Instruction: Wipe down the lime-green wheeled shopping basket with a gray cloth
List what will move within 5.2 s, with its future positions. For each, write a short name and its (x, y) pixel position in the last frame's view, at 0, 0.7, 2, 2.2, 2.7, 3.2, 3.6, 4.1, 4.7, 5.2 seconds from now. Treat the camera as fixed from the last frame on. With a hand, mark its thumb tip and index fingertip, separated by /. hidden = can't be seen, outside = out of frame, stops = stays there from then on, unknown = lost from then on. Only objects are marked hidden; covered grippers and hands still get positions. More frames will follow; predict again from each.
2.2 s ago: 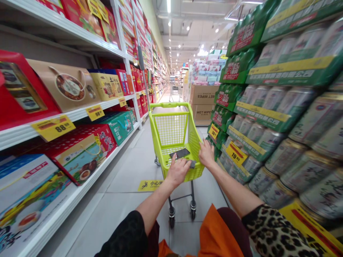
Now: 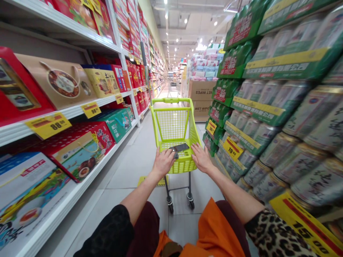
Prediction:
lime-green wheeled shopping basket: (175, 138) (170, 139) (173, 138) (174, 136) (175, 134) (174, 134) (176, 136) (172, 137) (165, 140) (157, 142)
gray cloth: (175, 156) (171, 157) (176, 154) (182, 154) (195, 152) (190, 148) (194, 145) (200, 146) (179, 143) (177, 139)
left hand: (175, 159)/(177, 154) (171, 161)/(173, 155) (176, 155)/(176, 153) (182, 158)/(181, 155) (195, 156)/(196, 151) (188, 151)/(188, 148) (192, 147)/(190, 145) (198, 151)/(200, 145) (176, 146)/(179, 143) (177, 143)/(178, 131)
right hand: (193, 155)/(191, 147) (190, 155)/(190, 147) (198, 157)/(195, 148) (200, 154)/(198, 146) (197, 153)/(195, 147) (201, 156)/(197, 149) (208, 155)/(206, 148) (210, 149)/(209, 143) (197, 151)/(199, 140) (178, 134)/(174, 128)

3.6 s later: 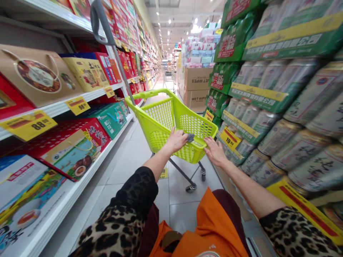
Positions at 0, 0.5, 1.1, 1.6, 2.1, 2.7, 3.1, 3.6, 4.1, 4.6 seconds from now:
lime-green wheeled shopping basket: (171, 129) (166, 131) (159, 134) (150, 137) (145, 141) (146, 143) (147, 141) (145, 142) (147, 141) (150, 137)
gray cloth: (190, 138) (197, 138) (174, 137) (171, 133) (151, 136) (128, 131) (157, 137) (150, 141) (178, 140) (188, 136)
left hand: (188, 140)/(186, 138) (194, 143)/(196, 138) (171, 140)/(175, 136) (171, 137)/(171, 124) (153, 142)/(155, 135) (127, 136)/(129, 129) (155, 143)/(158, 136) (150, 150)/(148, 134) (140, 140)/(139, 133) (142, 136)/(142, 129)
right hand: (205, 147)/(203, 139) (207, 141)/(206, 134) (193, 144)/(195, 132) (172, 128)/(168, 121) (171, 145)/(172, 135) (171, 145)/(173, 133) (171, 147)/(173, 133) (146, 142)/(148, 130) (177, 140)/(174, 137) (186, 136)/(187, 132)

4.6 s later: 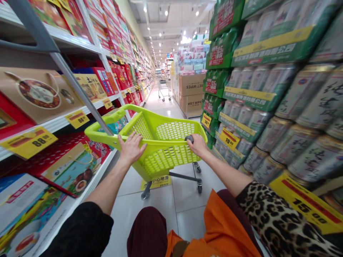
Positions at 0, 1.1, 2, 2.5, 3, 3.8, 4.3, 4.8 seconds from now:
lime-green wheeled shopping basket: (153, 144) (157, 143) (158, 142) stops
gray cloth: (190, 139) (186, 133) (199, 137) (196, 138) (179, 138) (187, 137) (175, 137) (182, 137)
left hand: (146, 143)/(145, 137) (152, 146)/(148, 134) (156, 147)/(151, 134) (155, 147)/(153, 133) (152, 148)/(152, 134) stops
right hand: (188, 139)/(188, 136) (187, 135)/(184, 129) (199, 140)/(199, 133) (196, 142)/(194, 135) (181, 142)/(178, 135) (189, 141)/(186, 134) (177, 141)/(173, 134) (183, 140)/(181, 133)

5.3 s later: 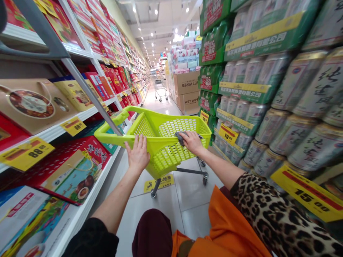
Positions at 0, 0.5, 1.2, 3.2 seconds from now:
gray cloth: (180, 137) (169, 138) (171, 137) (184, 139)
left hand: (146, 152)/(146, 136) (148, 152)/(146, 136) (157, 150)/(157, 136) unknown
right hand: (183, 140)/(179, 134) (172, 142)/(168, 135) (175, 141)/(171, 134) (185, 141)/(181, 134)

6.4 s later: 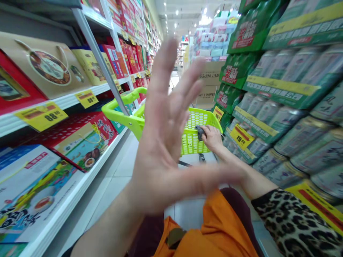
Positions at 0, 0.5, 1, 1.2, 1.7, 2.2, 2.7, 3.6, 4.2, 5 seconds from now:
gray cloth: hidden (183, 130) (196, 131) (177, 129) (189, 130) (198, 130) (188, 129) (178, 133) (163, 129) (141, 122)
left hand: (155, 135)/(146, 111) (160, 137)/(162, 122) (162, 136)/(163, 122) (162, 137)/(162, 122) (153, 135)/(154, 120) (152, 134)/(153, 119) (184, 130)/(186, 123) (179, 120)/(178, 115) (164, 126)/(166, 120) (143, 115)/(143, 108)

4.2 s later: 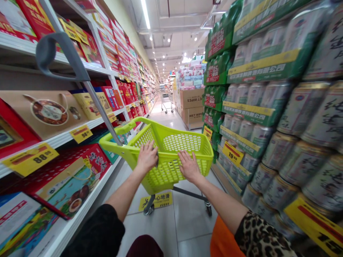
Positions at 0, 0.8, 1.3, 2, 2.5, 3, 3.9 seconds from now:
lime-green wheeled shopping basket: (161, 155) (161, 154) (163, 157) (163, 161) (161, 164) (162, 166) (168, 164)
gray cloth: (156, 158) (134, 154) (157, 160) (182, 169) (150, 192) (115, 169) (129, 171)
left hand: (156, 155)/(158, 149) (136, 147)/(136, 141) (154, 153)/(154, 147) (180, 166)/(181, 158) (149, 178)/(150, 181) unknown
right hand: (181, 165)/(178, 154) (184, 169)/(179, 156) (186, 171)/(180, 157) (181, 177)/(179, 159) (151, 200)/(146, 181) (123, 168)/(112, 163) (132, 179)/(123, 176)

